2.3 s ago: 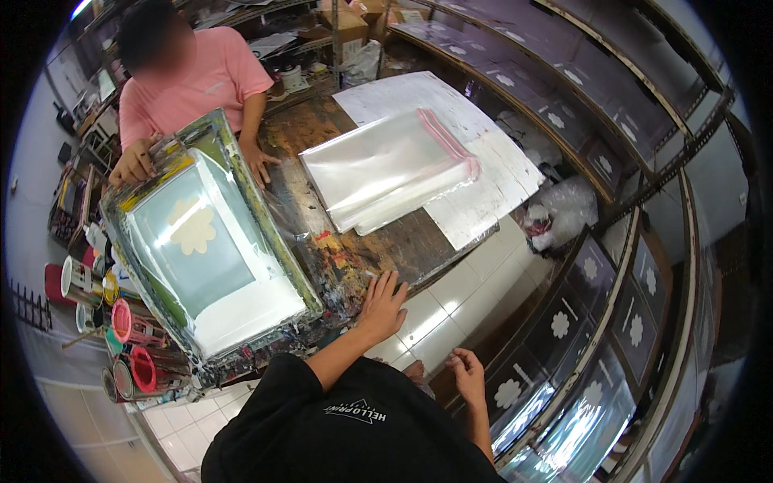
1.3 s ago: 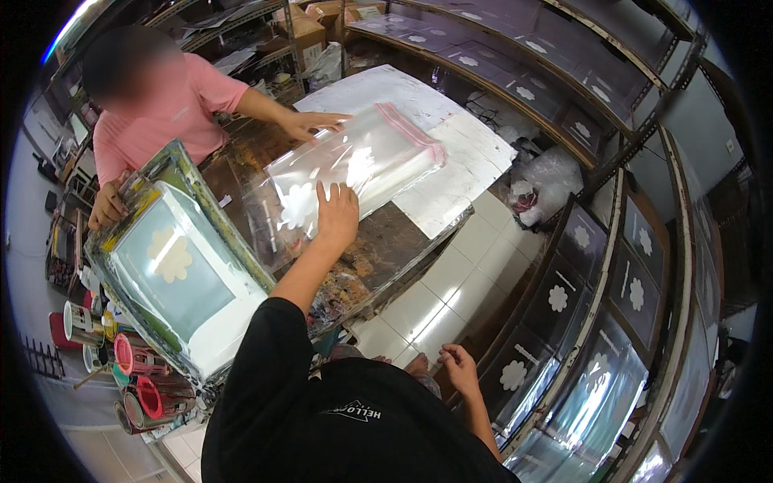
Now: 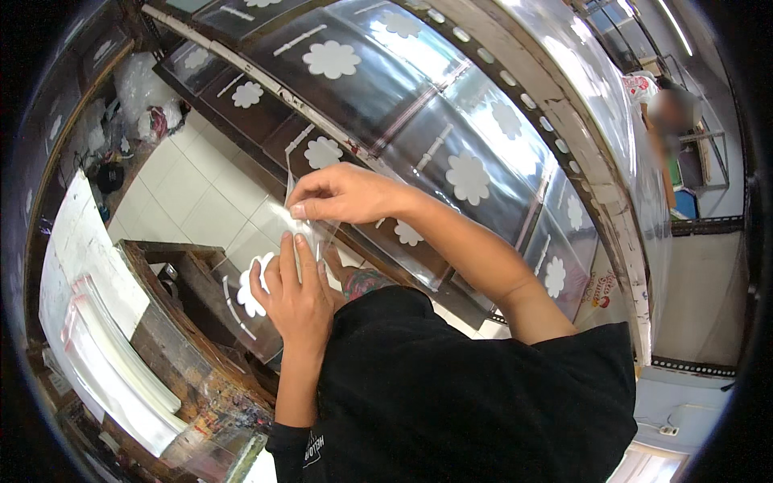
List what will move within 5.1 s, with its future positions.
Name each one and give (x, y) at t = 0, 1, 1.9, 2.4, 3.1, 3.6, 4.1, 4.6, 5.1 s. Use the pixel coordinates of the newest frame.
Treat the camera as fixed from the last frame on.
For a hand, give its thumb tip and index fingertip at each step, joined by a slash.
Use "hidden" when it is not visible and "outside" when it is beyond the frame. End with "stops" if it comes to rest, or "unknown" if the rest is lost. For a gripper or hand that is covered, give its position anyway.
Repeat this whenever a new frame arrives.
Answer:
clear plastic bag with white flower print: (266, 272) (492, 118) (509, 120) (511, 123) (511, 121) (494, 109) hidden hidden hidden
clear plastic bag with white flower print: hidden hidden hidden hidden hidden hidden hidden (133, 442) (118, 384)
left hand: (316, 268)/(297, 241) (322, 276)/(304, 260) (338, 319)/(329, 314) (336, 322)/(328, 318) (340, 323)/(332, 318) (347, 336)/(339, 335) (338, 321)/(328, 320) (189, 359)/(156, 367) (105, 334)/(92, 333)
right hand: (298, 217)/(292, 210) (555, 152)/(554, 140) (557, 172)/(559, 162) (554, 173)/(554, 163) (550, 166)/(549, 163) (532, 94)/(532, 83) (491, 65)/(492, 58) (430, 70)/(420, 63) (322, 170)/(312, 167)

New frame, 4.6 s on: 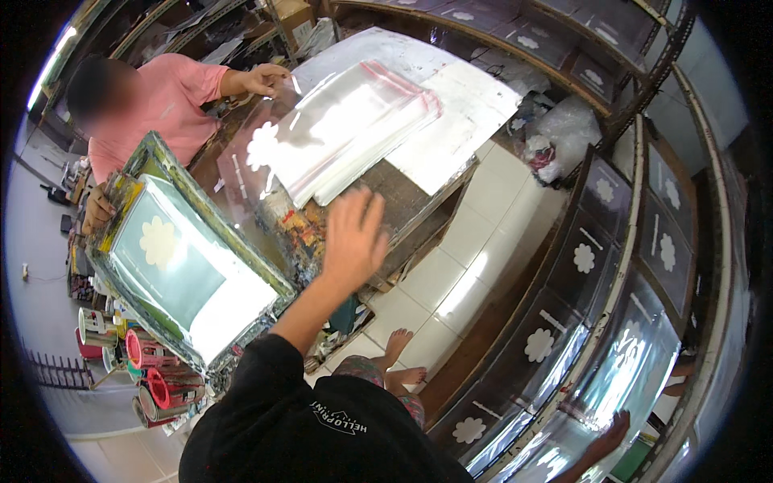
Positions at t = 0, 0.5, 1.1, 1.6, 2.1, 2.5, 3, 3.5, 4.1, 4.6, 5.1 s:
clear plastic bag with white flower print: (290, 135) (337, 128) (444, 195) (540, 360) (534, 469) (527, 468) (527, 469) (533, 474) stops
left hand: (383, 238)/(379, 200) (386, 124)/(385, 106) (463, 266)/(487, 258) (456, 409)/(490, 405) (434, 344)/(443, 336) (387, 331)/(386, 326) (391, 324)/(392, 318) stops
right hand: (618, 419)/(623, 409) (551, 368)/(553, 359) (521, 278)/(513, 252) (558, 393)/(564, 375) outside outside outside outside outside outside outside

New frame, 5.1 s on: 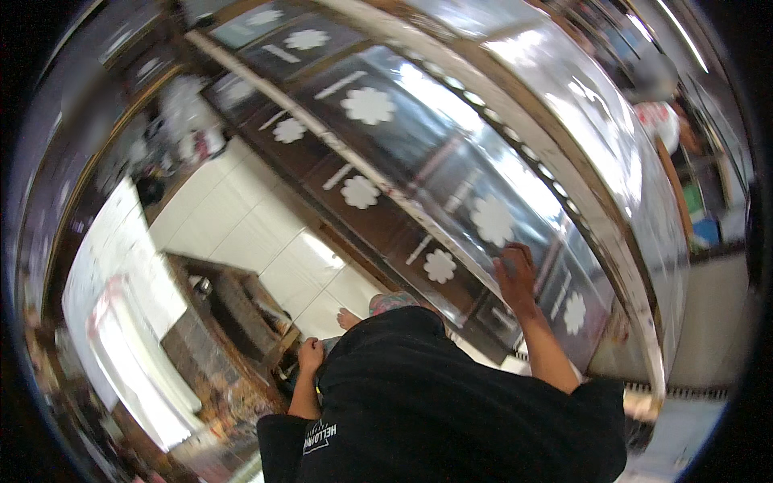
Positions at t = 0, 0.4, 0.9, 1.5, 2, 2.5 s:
left hand: (320, 341)/(316, 339) (313, 312)/(306, 307) (235, 342)/(218, 344) (227, 358)/(209, 364) (235, 352)/(214, 359) (232, 343)/(213, 351)
right hand: (496, 265)/(504, 255) (356, 256)/(353, 252) (282, 281)/(278, 276) (287, 279)/(286, 272) (288, 287)/(287, 283) (289, 271)/(290, 269)

